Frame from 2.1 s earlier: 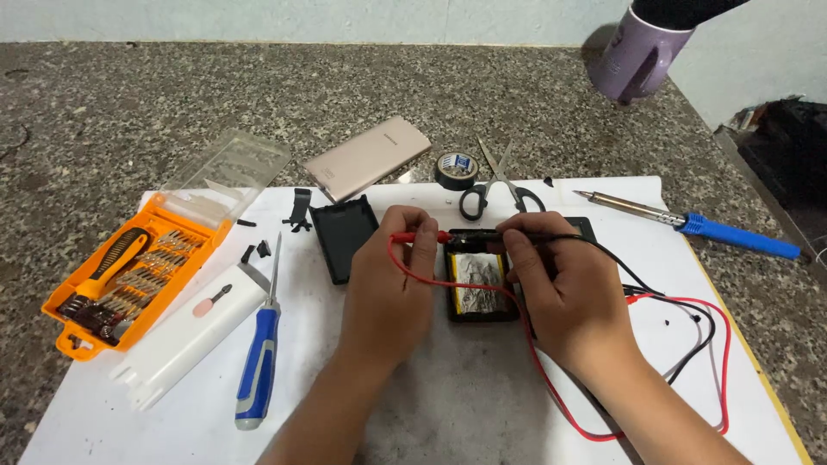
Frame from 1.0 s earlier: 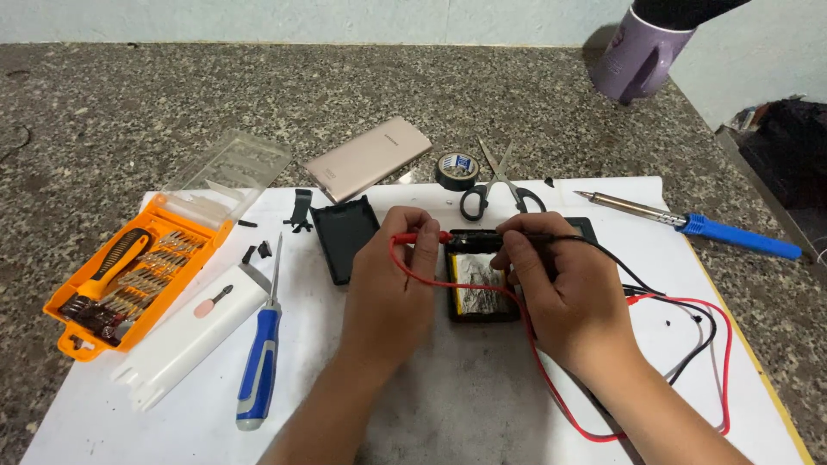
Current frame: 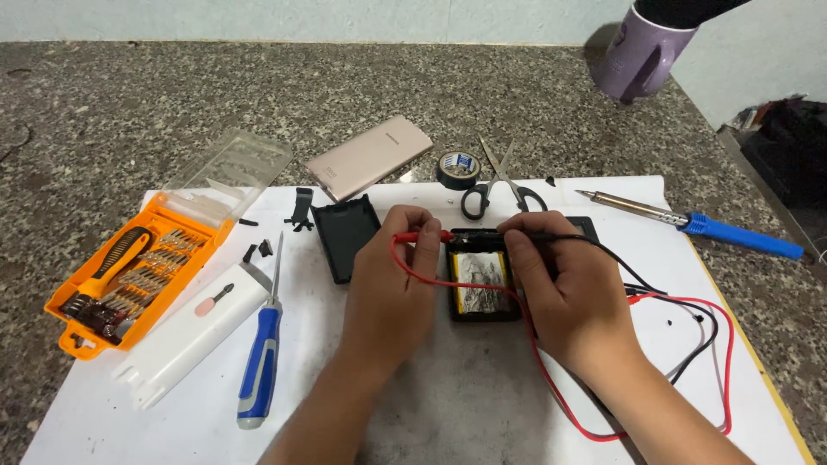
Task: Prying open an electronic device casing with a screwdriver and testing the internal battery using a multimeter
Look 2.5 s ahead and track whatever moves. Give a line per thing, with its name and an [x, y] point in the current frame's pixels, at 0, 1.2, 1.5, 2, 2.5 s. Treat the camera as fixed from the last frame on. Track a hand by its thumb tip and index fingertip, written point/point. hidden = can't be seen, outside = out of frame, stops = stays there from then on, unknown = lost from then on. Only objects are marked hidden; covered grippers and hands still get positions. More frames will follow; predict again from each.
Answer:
left hand: [433, 224]/[441, 235] [433, 224]/[442, 235] [433, 225]/[440, 237] [433, 225]/[442, 239] [455, 240]/[457, 236]

